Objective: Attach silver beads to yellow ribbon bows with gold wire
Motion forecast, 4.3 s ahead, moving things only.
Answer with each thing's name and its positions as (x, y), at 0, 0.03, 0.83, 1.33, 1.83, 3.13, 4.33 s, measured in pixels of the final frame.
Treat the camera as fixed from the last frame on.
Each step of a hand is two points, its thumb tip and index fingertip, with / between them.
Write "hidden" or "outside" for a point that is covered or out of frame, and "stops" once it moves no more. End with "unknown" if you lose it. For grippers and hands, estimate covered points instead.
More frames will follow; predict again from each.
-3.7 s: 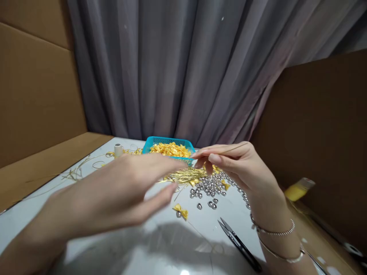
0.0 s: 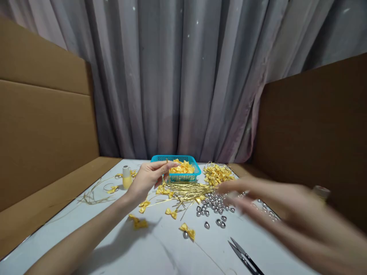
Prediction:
gold wire piece: (167, 163) (167, 164) (186, 189) (187, 215) (185, 231) (183, 249) (180, 248)
left hand: (176, 164)/(178, 165) (176, 164)/(178, 165) (181, 185)/(185, 194) (185, 212)/(183, 219) (180, 233)/(183, 239) (179, 258)/(179, 263) (175, 256)/(179, 265)

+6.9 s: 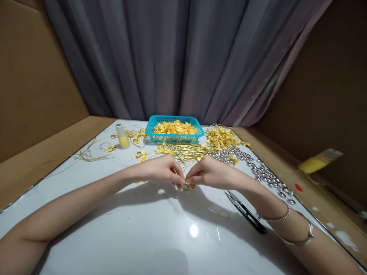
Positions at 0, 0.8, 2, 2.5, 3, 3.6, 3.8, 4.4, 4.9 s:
gold wire piece: (184, 188) (182, 171) (185, 190) (185, 192) (184, 192) (184, 193) (185, 194) (183, 194) (182, 192)
left hand: (184, 184)/(185, 187) (183, 172)/(184, 174) (183, 190)/(184, 191) (182, 193)/(181, 195) (182, 190)/(183, 192) (182, 193)/(181, 195) (181, 194)/(181, 196) (181, 194)/(181, 196) (182, 191)/(181, 193)
right hand: (192, 182)/(186, 189) (188, 170)/(183, 175) (184, 187)/(188, 196) (184, 189)/(186, 195) (186, 186)/(183, 192) (186, 190)/(184, 195) (183, 190)/(186, 197) (184, 194)/(183, 198) (186, 187)/(183, 193)

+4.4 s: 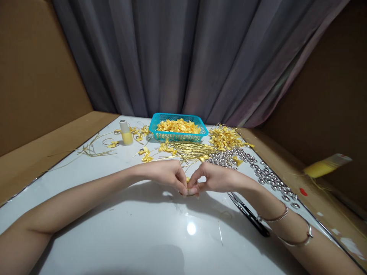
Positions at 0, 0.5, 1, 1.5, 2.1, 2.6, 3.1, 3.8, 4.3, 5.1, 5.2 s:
yellow ribbon bow with silver bead: (190, 183) (190, 183) (190, 183) (196, 186) (203, 183) (207, 182) (208, 185) (210, 187) (211, 186) (207, 186) (206, 186)
gold wire piece: (189, 194) (187, 191) (193, 190) (199, 194) (204, 188) (205, 187) (206, 194) stops
left hand: (186, 193)/(186, 195) (187, 191)/(185, 192) (185, 170)/(188, 170) (189, 183)/(187, 183) (193, 179)/(196, 185) (208, 179)/(200, 184) (204, 186)/(207, 190) (206, 187)/(209, 190) (208, 184)/(211, 187) (205, 182)/(203, 181) (205, 180)/(201, 182)
right hand: (190, 194)/(188, 197) (192, 186)/(188, 193) (202, 183)/(199, 192) (209, 186)/(207, 195) (209, 186)/(208, 197) (213, 184)/(208, 192) (216, 190)/(211, 198) (217, 190)/(211, 197) (219, 191)/(212, 197) (214, 188)/(208, 193) (214, 187)/(209, 192)

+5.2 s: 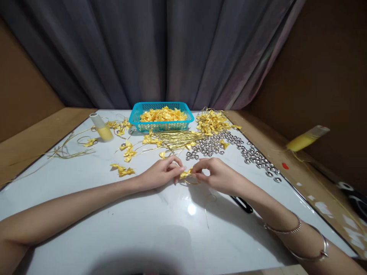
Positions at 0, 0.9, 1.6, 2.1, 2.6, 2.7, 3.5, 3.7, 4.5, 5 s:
gold wire piece: (191, 182) (190, 186) (190, 186) (191, 184) (192, 184) (192, 184) (193, 184) (193, 184) (193, 185) (195, 175)
left hand: (186, 168)/(183, 171) (187, 174)/(183, 184) (187, 182)/(185, 184) (188, 178)/(185, 182) (189, 177)/(185, 181) (189, 177)/(186, 180) (189, 174)/(185, 180) (188, 172)/(185, 180) (190, 179)/(186, 183) (189, 174)/(184, 177)
right hand: (197, 174)/(192, 180) (197, 178)/(191, 186) (196, 180)/(189, 185) (195, 178)/(191, 179) (192, 176)/(193, 180) (192, 176)/(194, 180) (193, 176)/(194, 181) (192, 176)/(194, 181) (193, 177)/(194, 182) (198, 173)/(196, 169)

